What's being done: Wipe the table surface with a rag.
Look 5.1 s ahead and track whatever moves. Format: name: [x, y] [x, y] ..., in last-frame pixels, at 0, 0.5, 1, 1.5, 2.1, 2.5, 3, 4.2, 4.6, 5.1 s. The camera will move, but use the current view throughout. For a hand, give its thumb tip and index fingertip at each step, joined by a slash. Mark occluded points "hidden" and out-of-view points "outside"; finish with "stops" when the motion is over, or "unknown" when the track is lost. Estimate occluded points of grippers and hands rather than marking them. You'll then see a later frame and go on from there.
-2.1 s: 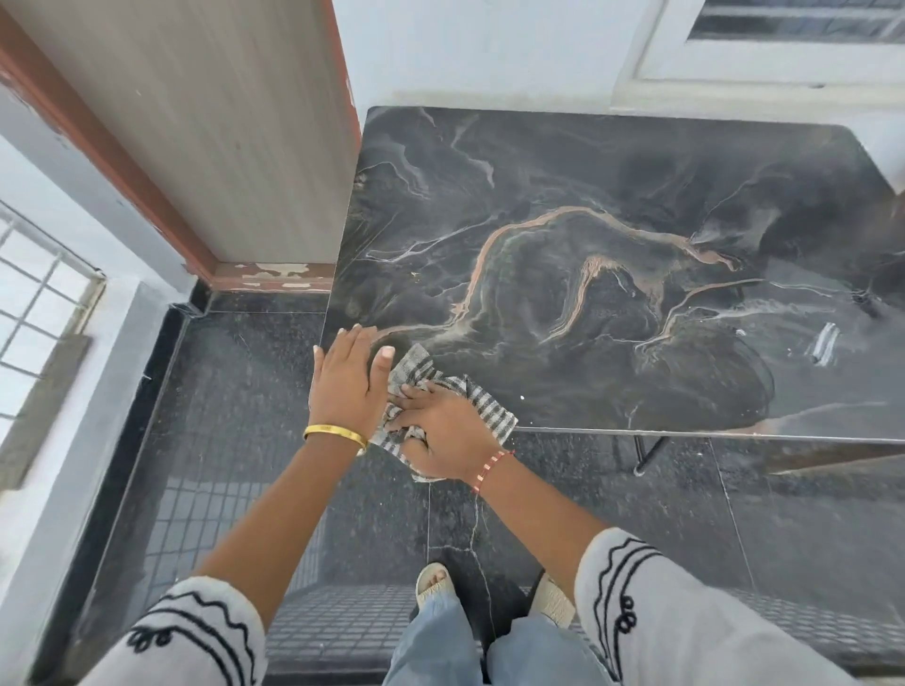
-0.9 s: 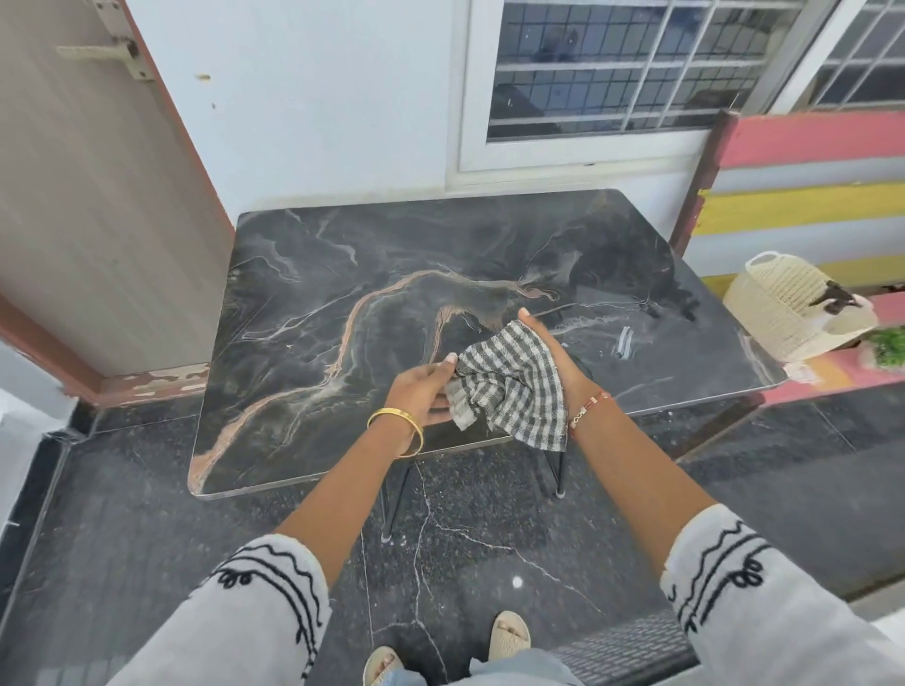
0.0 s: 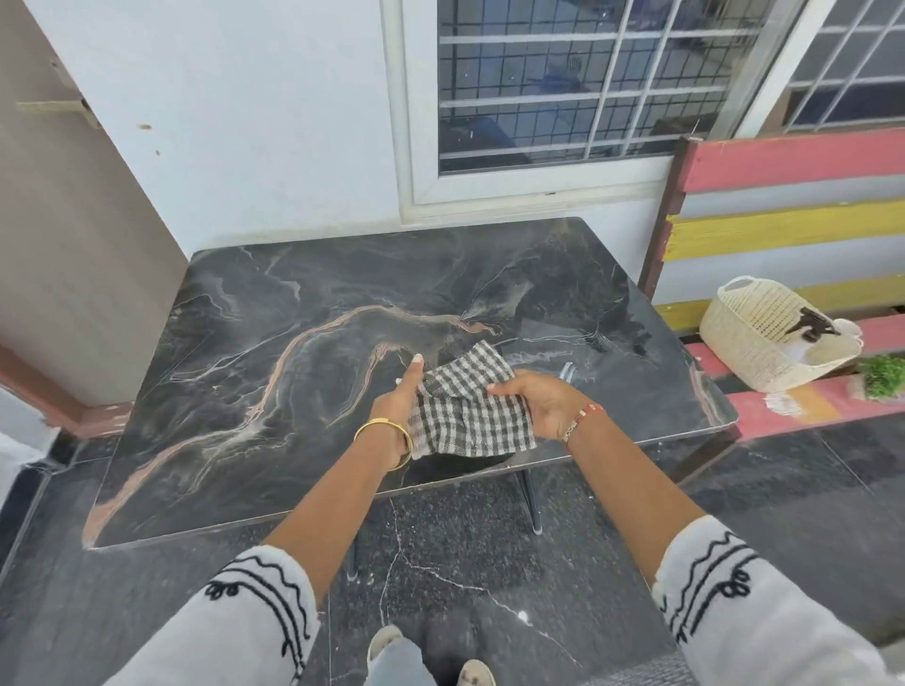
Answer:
checkered rag: [471, 406] [496, 347] [498, 337] [518, 330] [580, 296] [611, 284] [634, 316] [627, 391] [622, 379] [600, 341]
left hand: [427, 351]/[412, 387] [449, 324]/[453, 349] [458, 311]/[452, 306] [475, 294]/[472, 298] [544, 278]/[533, 280] [602, 271]/[586, 271] [631, 292]/[609, 290] [588, 351]/[561, 336] [598, 367]/[580, 354] [544, 345]/[525, 338]
right hand: [476, 401]/[481, 393] [505, 326]/[513, 328] [487, 319]/[502, 303] [483, 326]/[498, 314] [556, 289]/[568, 276] [600, 278]/[614, 262] [624, 310]/[637, 293] [678, 355]/[669, 371] [607, 385]/[614, 367] [584, 345]/[600, 331]

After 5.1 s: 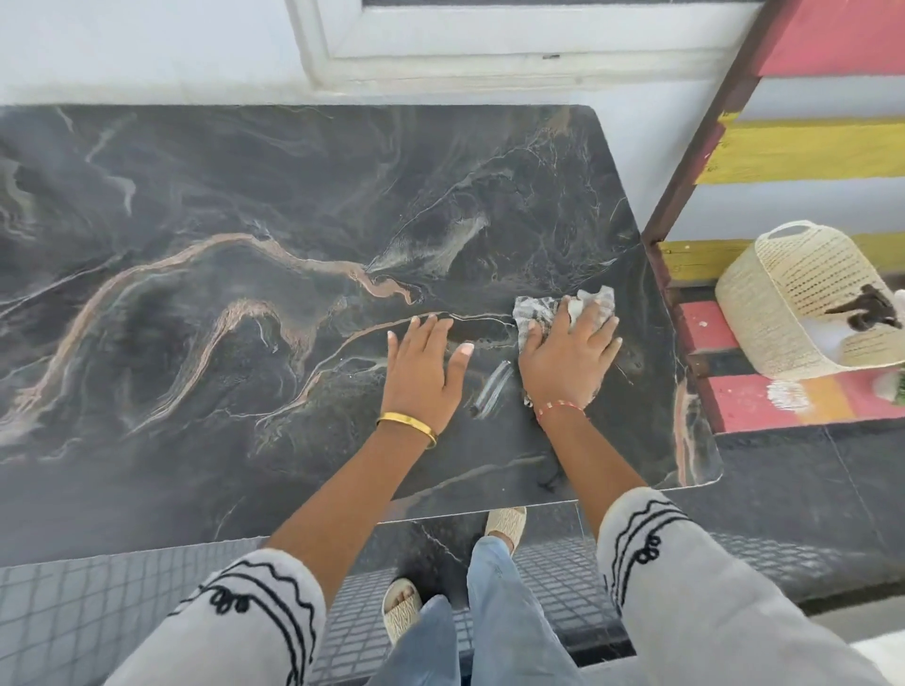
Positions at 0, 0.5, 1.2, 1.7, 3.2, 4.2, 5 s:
checkered rag: [561, 325] [373, 349] [597, 410] [445, 435] [673, 444] [693, 454] [619, 441]
left hand: [460, 345]/[447, 316] [330, 398]/[318, 365] [495, 430]/[477, 388] [345, 464]/[340, 417] [658, 458]/[632, 413] [680, 451]/[652, 405] [550, 452]/[529, 406]
right hand: [538, 328]/[567, 305] [346, 393]/[354, 356] [581, 419]/[599, 383] [412, 447]/[438, 420] [656, 445]/[682, 421] [695, 445]/[725, 425] [645, 407]/[602, 422]

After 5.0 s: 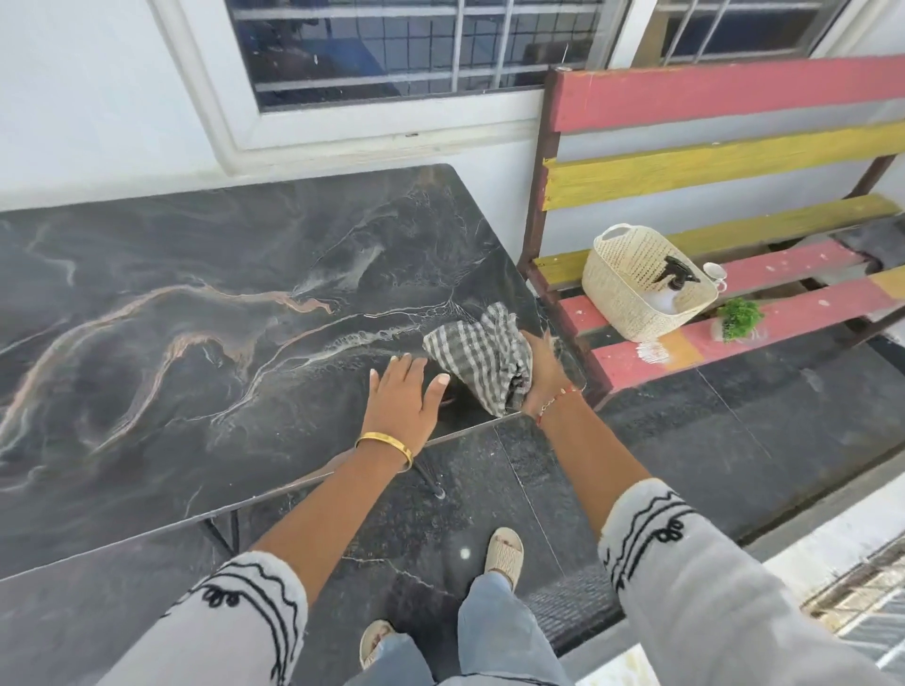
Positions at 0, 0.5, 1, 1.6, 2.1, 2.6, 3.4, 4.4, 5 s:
checkered rag: [485, 359] [444, 380] [472, 363] [231, 433] [391, 373] [313, 421] [323, 471] [202, 367] [297, 387]
left hand: [437, 375]/[423, 355] [428, 394]/[412, 373] [371, 403]/[359, 379] [153, 459]/[141, 450] [293, 407]/[278, 392] [191, 462]/[182, 447] [214, 423]/[208, 409] [239, 371]/[220, 359] [269, 366]/[294, 369]
right hand: [502, 336]/[470, 347] [435, 372]/[440, 343] [434, 355]/[455, 333] [203, 471]/[197, 446] [378, 392]/[381, 360] [273, 456]/[297, 410] [323, 492]/[300, 452] [249, 286]/[186, 357] [304, 345]/[300, 365]

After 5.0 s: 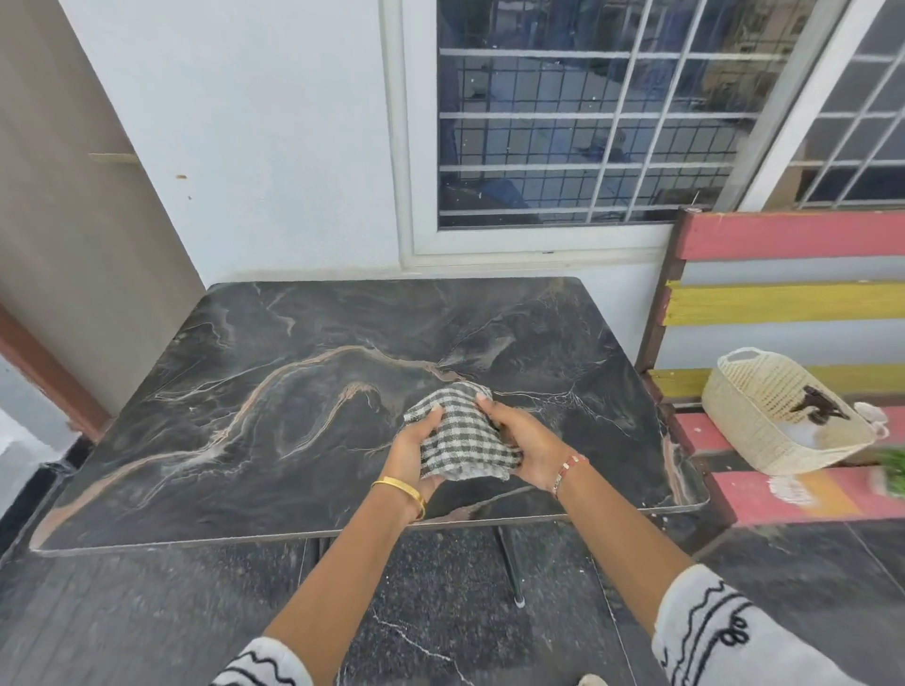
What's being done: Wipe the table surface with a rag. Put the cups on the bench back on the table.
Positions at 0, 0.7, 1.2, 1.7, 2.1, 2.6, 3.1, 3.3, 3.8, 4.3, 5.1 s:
checkered rag: [461, 433] [676, 427] [794, 425] [798, 388] [790, 376] [752, 406] [758, 400] stops
white cup: hidden hidden [834, 415] [834, 415] [834, 415] [834, 415] [834, 415] [834, 415] [834, 415] [834, 415] [847, 398]
white cup: [871, 417] [871, 417] [871, 417] [871, 417] [871, 417] [871, 417] [871, 417] [871, 417] [871, 417] [871, 417] [883, 399]
left hand: [446, 411]/[463, 418] [668, 410]/[668, 410] [800, 399]/[795, 399] [801, 360]/[790, 364] [781, 356]/[767, 365] [758, 393]/[756, 395] [758, 377]/[745, 379] [782, 360]/[771, 362] [880, 369]/[872, 371] [861, 419]/[846, 426] [867, 407]/[863, 415]
right hand: [470, 402]/[458, 418] [703, 423]/[695, 410] [827, 426]/[812, 409] [828, 380]/[818, 373] [821, 362]/[818, 355] [779, 389]/[761, 384] [789, 383]/[766, 379] [813, 369]/[793, 366] [904, 381]/[889, 379] [887, 431]/[883, 436] [893, 412]/[899, 422]

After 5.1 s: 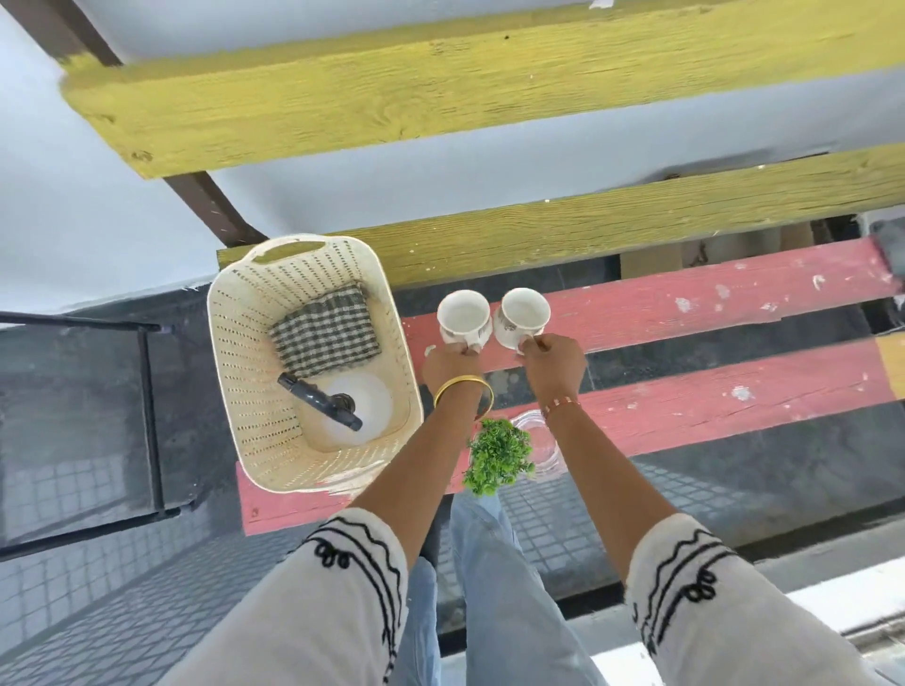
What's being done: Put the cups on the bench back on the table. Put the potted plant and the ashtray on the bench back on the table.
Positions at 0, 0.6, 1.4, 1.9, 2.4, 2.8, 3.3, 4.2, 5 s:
white cup: [464, 318] [121, 279] outside outside outside outside outside outside outside
white cup: [522, 317] [218, 265] outside outside outside outside outside outside outside
left hand: [472, 345]/[475, 352] [151, 364]/[178, 396] outside outside outside outside outside outside outside
right hand: [525, 343]/[521, 364] [240, 325]/[206, 407] unknown

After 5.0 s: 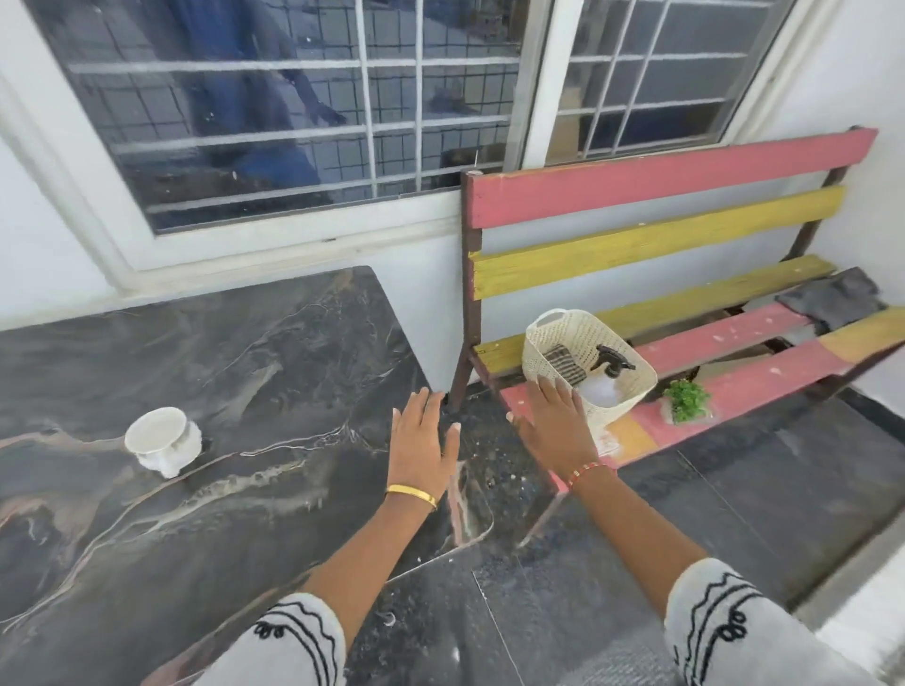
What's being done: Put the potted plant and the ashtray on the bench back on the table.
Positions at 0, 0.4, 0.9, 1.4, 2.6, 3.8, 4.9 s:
small green potted plant: [684, 402] [684, 402] [684, 402] [684, 402] [663, 424] [518, 377] [289, 319]
clear glass ashtray: hidden [702, 405] [702, 405] [702, 405] [685, 427] [505, 383] [345, 311]
left hand: [449, 419]/[438, 388] [614, 405]/[603, 378] [691, 374]/[681, 360] [706, 382]/[685, 381] [672, 416]/[655, 422] [518, 367]/[519, 374] [292, 311]/[285, 310]
right hand: [515, 410]/[530, 375] [651, 400]/[664, 378] [725, 384]/[732, 375] [731, 387]/[731, 388] [707, 419]/[690, 410] [526, 373]/[514, 360] [359, 316]/[363, 313]

